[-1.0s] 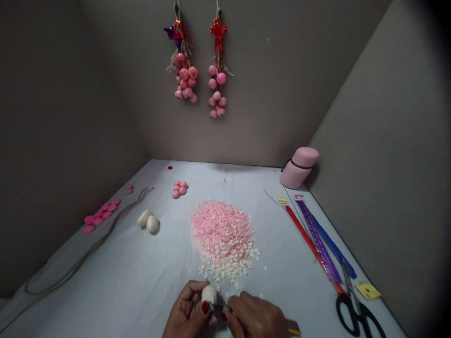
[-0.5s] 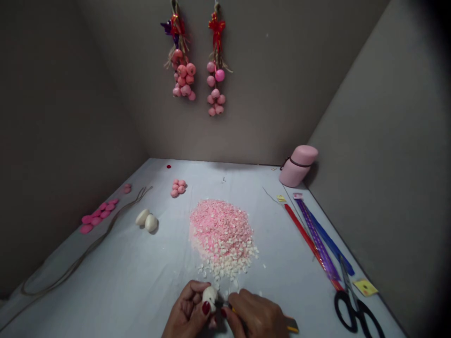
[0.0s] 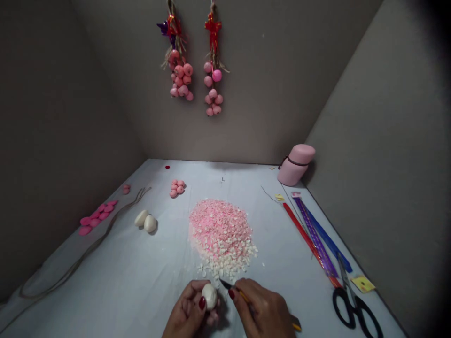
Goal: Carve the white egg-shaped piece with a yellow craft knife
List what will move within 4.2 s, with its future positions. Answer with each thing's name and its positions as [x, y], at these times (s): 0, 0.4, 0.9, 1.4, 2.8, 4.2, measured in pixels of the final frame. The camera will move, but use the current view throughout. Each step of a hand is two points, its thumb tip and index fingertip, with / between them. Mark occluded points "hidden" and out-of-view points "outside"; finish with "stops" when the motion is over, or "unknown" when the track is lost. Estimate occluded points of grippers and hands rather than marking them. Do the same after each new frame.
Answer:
yellow craft knife: [259, 305] [253, 311] [251, 315] [251, 315] [250, 315] [258, 310]
left hand: [206, 297]/[211, 287] [206, 297]/[209, 280] [205, 299]/[207, 281] [208, 304]/[206, 293] stops
right hand: [235, 289]/[235, 305] [231, 299]/[230, 313] [227, 304]/[229, 318] [226, 305]/[228, 319] [226, 304]/[228, 319] [234, 294]/[233, 309]

